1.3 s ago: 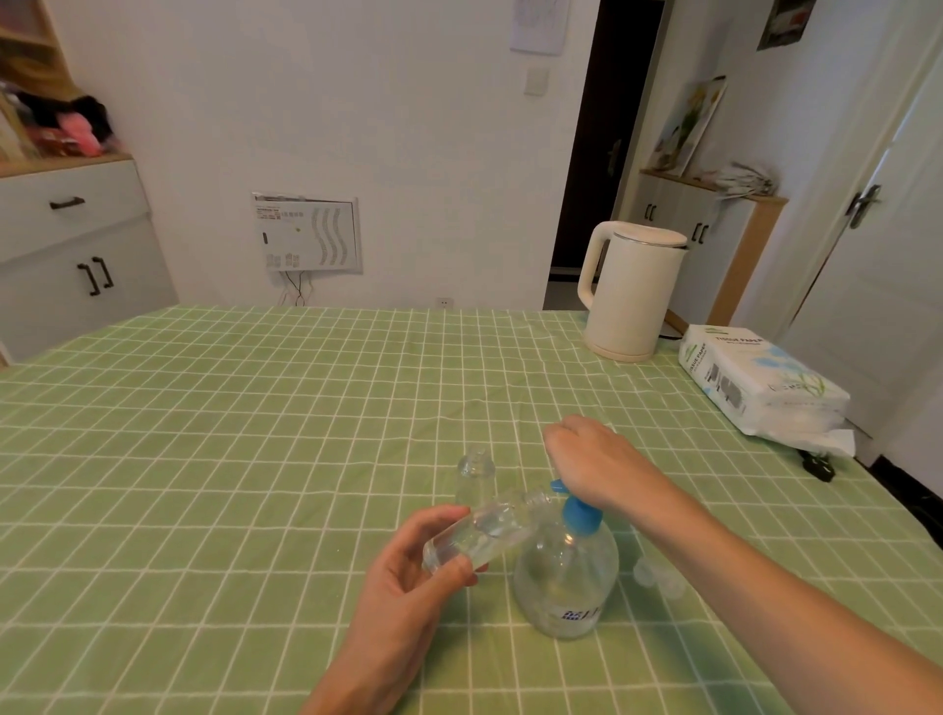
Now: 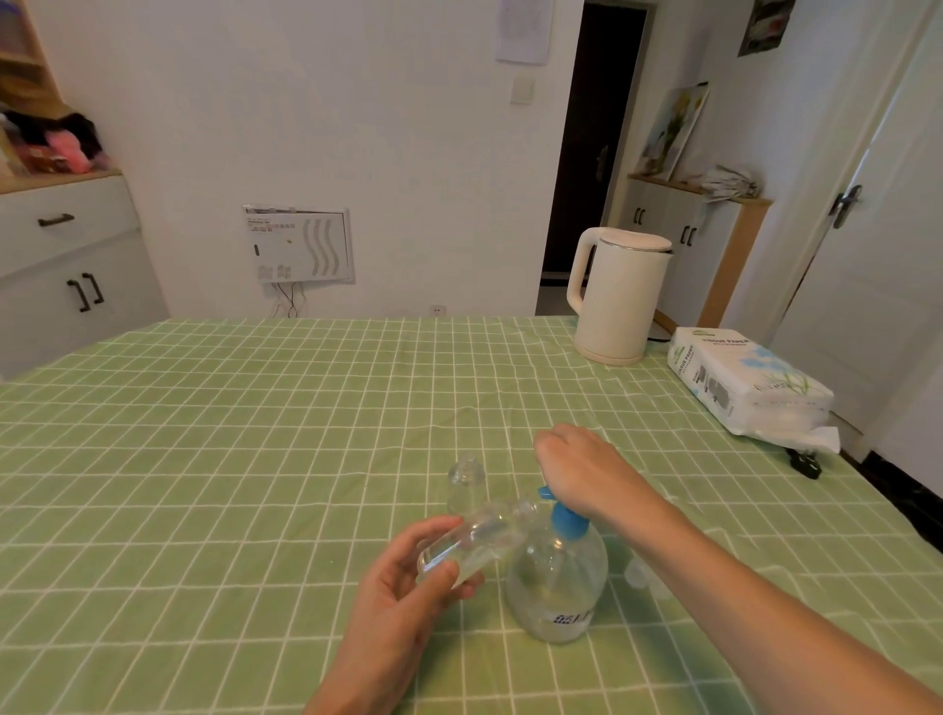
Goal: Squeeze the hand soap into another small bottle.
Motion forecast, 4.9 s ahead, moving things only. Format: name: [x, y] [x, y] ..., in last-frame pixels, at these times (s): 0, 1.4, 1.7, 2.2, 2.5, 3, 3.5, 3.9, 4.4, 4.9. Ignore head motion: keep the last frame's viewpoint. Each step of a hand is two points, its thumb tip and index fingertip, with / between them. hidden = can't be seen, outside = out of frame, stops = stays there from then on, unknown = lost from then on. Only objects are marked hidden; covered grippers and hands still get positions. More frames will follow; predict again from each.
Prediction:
left hand: [468, 568]/[461, 526] [447, 552]/[471, 532] [449, 551]/[469, 530] [445, 549]/[464, 528] [446, 553]/[466, 530] stops

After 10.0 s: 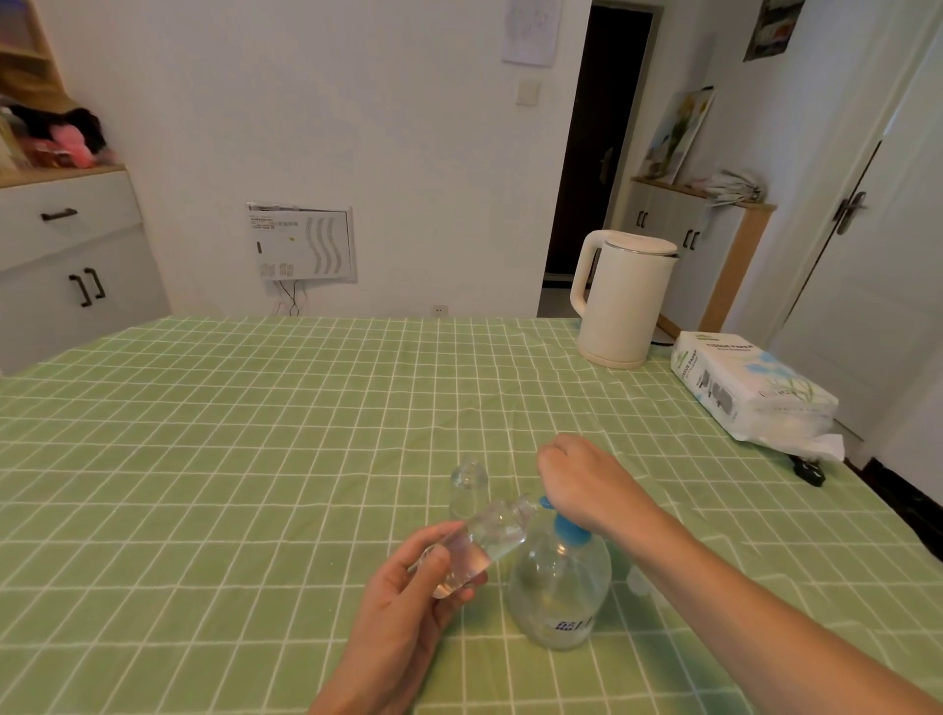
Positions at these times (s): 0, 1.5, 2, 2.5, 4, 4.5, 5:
left hand: [449, 563]/[470, 541] [475, 581]/[478, 549] [451, 563]/[472, 541] stops

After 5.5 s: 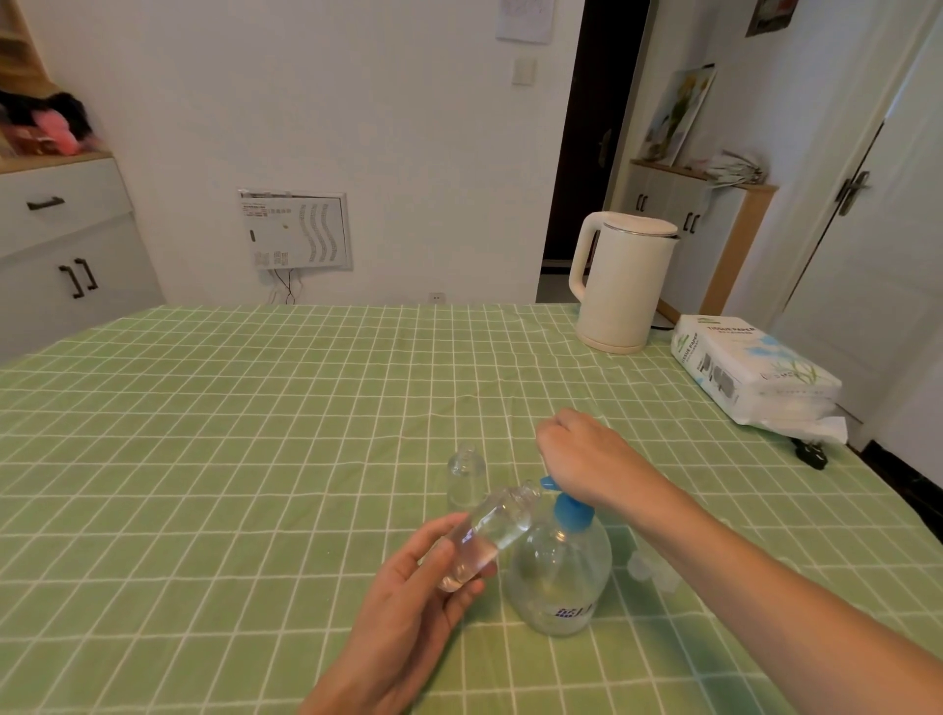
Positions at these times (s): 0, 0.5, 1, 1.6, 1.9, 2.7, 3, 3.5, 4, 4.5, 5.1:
left hand: [458, 552]/[482, 531] [457, 551]/[479, 525] [458, 551]/[479, 528] [455, 551]/[477, 527] [456, 551]/[479, 528] [456, 547]/[481, 524] [456, 550]/[480, 527] [456, 554]/[481, 531] [471, 554]/[482, 537] [482, 607]/[478, 543] [493, 609]/[461, 536]
right hand: [549, 425]/[549, 451] [549, 427]/[547, 452] [550, 433]/[549, 456] [549, 432]/[546, 452] [550, 429]/[550, 453] [548, 434]/[544, 458] [548, 426]/[546, 450] [551, 431]/[550, 453] [551, 427]/[552, 450] [552, 427]/[559, 448] [568, 400]/[528, 395]

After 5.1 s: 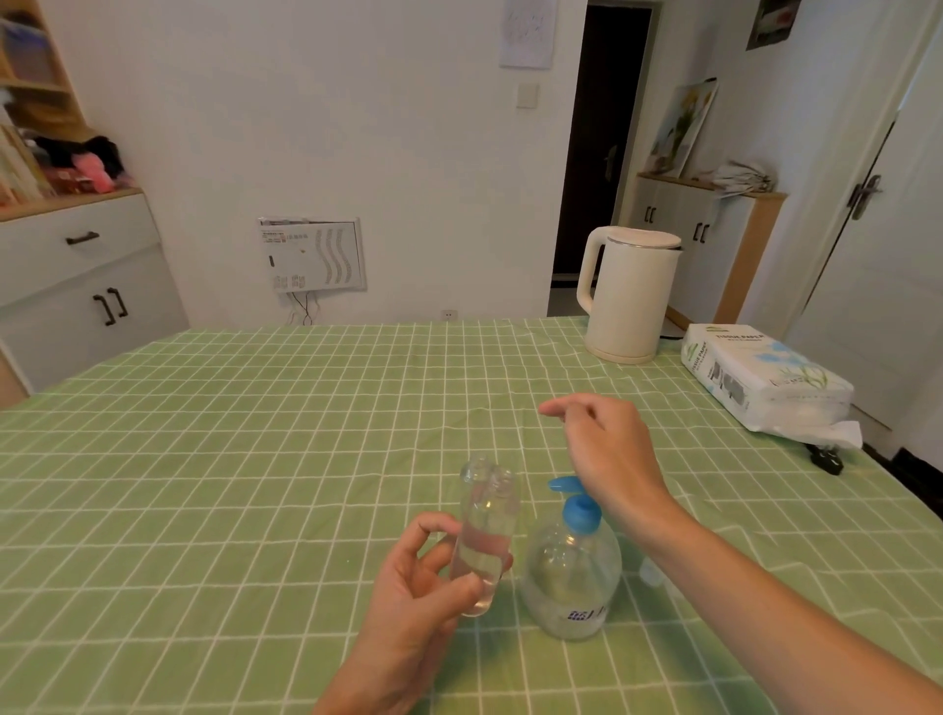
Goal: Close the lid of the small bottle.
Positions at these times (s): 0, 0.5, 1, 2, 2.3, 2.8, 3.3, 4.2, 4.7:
small clear plastic bottle: [485, 545] [459, 565] [474, 596] [493, 626] [491, 631] [495, 634] stops
small translucent bottle cap: [675, 588] [675, 588] [680, 582] [532, 559] [502, 581] [508, 587] [506, 585] [515, 581] [528, 588]
left hand: [504, 607]/[473, 540] [480, 625]/[457, 532] [500, 651]/[471, 563] [511, 673]/[482, 595] [509, 673]/[484, 595] [511, 677]/[487, 597] [510, 678]/[489, 596] [516, 680]/[492, 595] [514, 684]/[498, 597]
right hand: [573, 409]/[535, 405] [641, 445]/[619, 432] [663, 608]/[655, 536] [517, 573]/[534, 540] [498, 586]/[494, 560] [500, 602]/[479, 532] [496, 603]/[477, 529] [506, 599]/[476, 558] [518, 600]/[522, 604]

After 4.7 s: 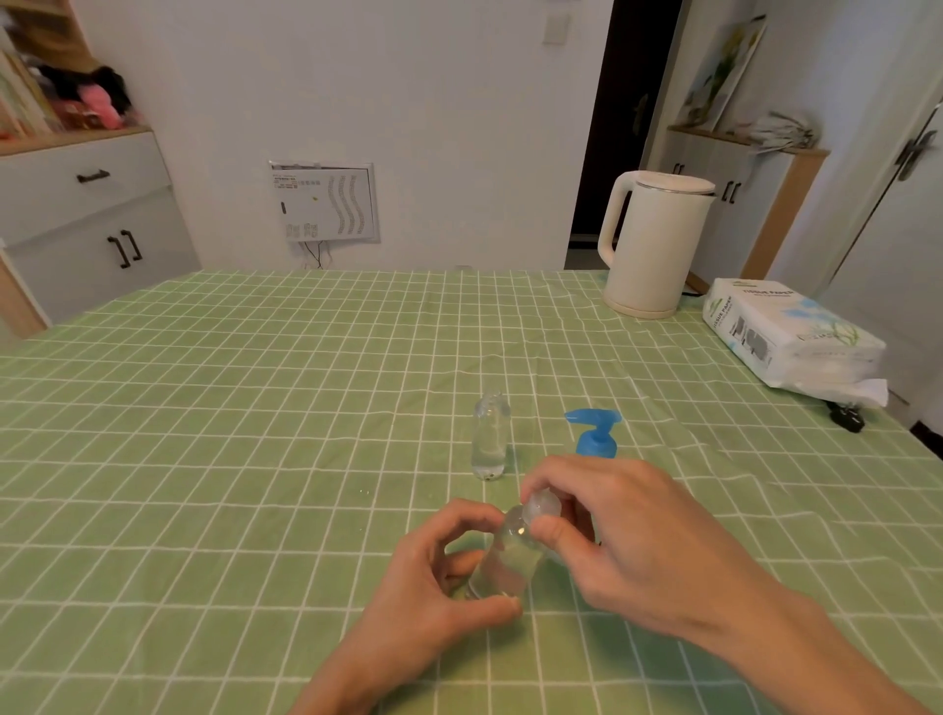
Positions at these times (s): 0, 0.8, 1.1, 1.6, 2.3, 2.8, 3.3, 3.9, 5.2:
small clear plastic bottle: [508, 557] [390, 464] stops
small clear plastic bottle: [491, 435] [491, 435] [491, 435] [491, 435] [490, 436] [488, 535] [504, 564] [504, 582] [509, 596]
small translucent bottle cap: [542, 507] [377, 432] [384, 423] stops
small translucent bottle cap: [663, 511] [663, 511] [663, 511] [665, 514] [692, 502] [577, 508] [531, 511] [557, 536] [576, 564]
left hand: [522, 601]/[509, 522] [421, 502]/[405, 433] [419, 500]/[397, 428] [507, 490]/[468, 411] [510, 454]/[494, 427] [512, 559]/[500, 514] [521, 592]/[509, 529] [538, 605]/[523, 513] [543, 631]/[523, 556]
right hand: [531, 521]/[535, 524] [685, 461]/[669, 429] [652, 528]/[645, 472] [652, 517]/[639, 510] [673, 518]/[672, 500] [570, 529]/[571, 489] [525, 522]/[509, 493] [546, 553]/[516, 532] [564, 578]/[561, 545]

